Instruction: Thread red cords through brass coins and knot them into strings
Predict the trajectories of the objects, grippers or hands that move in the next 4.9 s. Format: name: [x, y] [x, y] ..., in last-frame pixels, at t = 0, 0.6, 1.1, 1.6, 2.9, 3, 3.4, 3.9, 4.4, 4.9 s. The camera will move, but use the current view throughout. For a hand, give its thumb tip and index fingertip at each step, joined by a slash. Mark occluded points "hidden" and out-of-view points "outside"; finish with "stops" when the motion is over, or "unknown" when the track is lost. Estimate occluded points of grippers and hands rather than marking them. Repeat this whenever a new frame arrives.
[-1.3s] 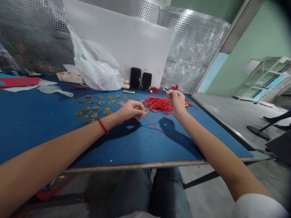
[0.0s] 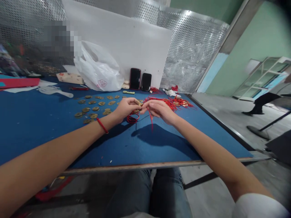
string of brass coins on red cord: [137, 111] [137, 111] [137, 112] [137, 112] [139, 113] [139, 114] [139, 114] [139, 115] [141, 118] [140, 118]
left hand: [145, 108]/[140, 107] [145, 109]/[141, 108] [144, 109]/[141, 108] [142, 109]/[140, 108] [146, 113]/[143, 111] [146, 112]/[143, 111] [147, 110]/[143, 109] [147, 113]/[143, 112] stops
right hand: [149, 105]/[143, 108] [158, 92]/[155, 100] [147, 111]/[149, 118] [146, 112]/[150, 120] [145, 110]/[145, 111] [144, 110]/[145, 110] [144, 108]/[145, 108] [151, 100]/[153, 104] [164, 97]/[166, 96] [144, 107]/[152, 116]

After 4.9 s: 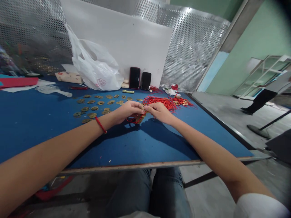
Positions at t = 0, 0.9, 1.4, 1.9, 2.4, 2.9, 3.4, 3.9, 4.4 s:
string of brass coins on red cord: [140, 117] [145, 117] [142, 113] [135, 111] [136, 112] [137, 112] [136, 112] [136, 113] [134, 113]
left hand: [146, 113]/[143, 113] [149, 111]/[146, 113] [147, 108]/[145, 111] [139, 107]/[139, 109] [139, 109]/[140, 111] [140, 110]/[140, 111] [140, 110]/[140, 112] [141, 109]/[140, 111] [144, 109]/[142, 110]
right hand: [144, 107]/[151, 115] [145, 100]/[151, 112] [149, 98]/[153, 107] [143, 113]/[142, 112] [143, 113]/[143, 113] [143, 114]/[142, 114] [145, 112]/[146, 112] [142, 110]/[143, 108] [142, 108]/[143, 108]

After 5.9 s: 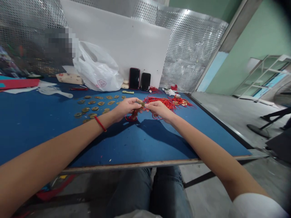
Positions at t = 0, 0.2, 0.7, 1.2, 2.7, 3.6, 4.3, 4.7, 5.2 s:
string of brass coins on red cord: [135, 113] [137, 113] [138, 115] [138, 116] [142, 114] [140, 113] [139, 118] [137, 117] [136, 116]
brass coin: [143, 105] [144, 105] [143, 106] [143, 109] [145, 106] [144, 106] [143, 111] [142, 110] hidden
left hand: [143, 106]/[143, 106] [145, 108]/[143, 108] [145, 109]/[141, 109] [145, 111]/[141, 111] [146, 108]/[144, 109] [145, 107]/[142, 108] [149, 113]/[144, 114] [145, 112]/[140, 112] [142, 112]/[140, 112]
right hand: [143, 105]/[147, 112] [145, 101]/[151, 109] [148, 99]/[154, 107] [152, 99]/[158, 107] [147, 106]/[145, 104] [146, 103]/[144, 100] [146, 109]/[144, 108] [165, 99]/[162, 97] [156, 103]/[155, 103]

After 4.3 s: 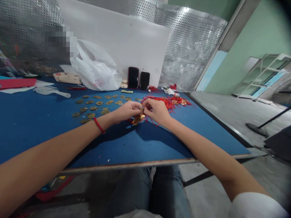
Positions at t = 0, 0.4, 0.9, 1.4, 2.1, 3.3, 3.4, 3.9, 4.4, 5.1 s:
string of brass coins on red cord: [138, 118] [136, 116] [135, 116] [134, 114] [136, 113] [137, 112] stops
left hand: [147, 112]/[143, 114] [144, 111]/[139, 111] [141, 111]/[138, 112] [139, 109]/[137, 110] [140, 110]/[138, 112] stops
right hand: [145, 109]/[143, 108] [164, 99]/[162, 97] [155, 102]/[154, 102] [147, 108]/[142, 108] [144, 108]/[148, 116] [146, 115]/[149, 121] [146, 115]/[149, 121] [147, 115]/[150, 120] [148, 114]/[151, 119] [146, 114]/[148, 121]

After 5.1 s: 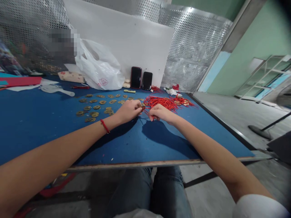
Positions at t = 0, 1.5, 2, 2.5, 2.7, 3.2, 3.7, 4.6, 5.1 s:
left hand: [142, 109]/[140, 112] [147, 110]/[145, 112] [147, 110]/[144, 113] [147, 112]/[144, 114] [147, 111]/[143, 113] [148, 112]/[144, 113] [145, 103]/[142, 105] [149, 105]/[145, 110] [146, 104]/[144, 108]
right hand: [149, 114]/[151, 121] [146, 111]/[147, 109] [146, 109]/[149, 107] [163, 95]/[169, 97] [175, 93]/[180, 93] [143, 110]/[147, 114] [152, 97]/[156, 106] [148, 103]/[150, 108] [150, 105]/[149, 105]

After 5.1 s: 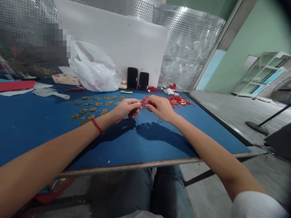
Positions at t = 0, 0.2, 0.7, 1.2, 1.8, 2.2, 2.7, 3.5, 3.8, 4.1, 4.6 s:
string of brass coins on red cord: [135, 112] [135, 112] [138, 114] [136, 111] [136, 111] [137, 112] [136, 113] [136, 111] [133, 111] [131, 109] [127, 109]
left hand: [143, 104]/[140, 109] [142, 105]/[140, 110] [145, 107]/[144, 112] [144, 102]/[140, 107] [145, 104]/[141, 106] [143, 105]/[140, 107] [145, 109]/[142, 111] [143, 103]/[140, 105] [142, 102]/[140, 104] [139, 99]/[138, 101] [135, 99]/[135, 100]
right hand: [146, 105]/[146, 105] [147, 104]/[146, 106] [144, 101]/[149, 103] [145, 101]/[143, 104] [143, 103]/[143, 104] [141, 105]/[144, 106] [143, 108]/[144, 108] [144, 102]/[147, 105] [140, 106]/[143, 109] [150, 100]/[151, 100] [140, 114]/[133, 113]

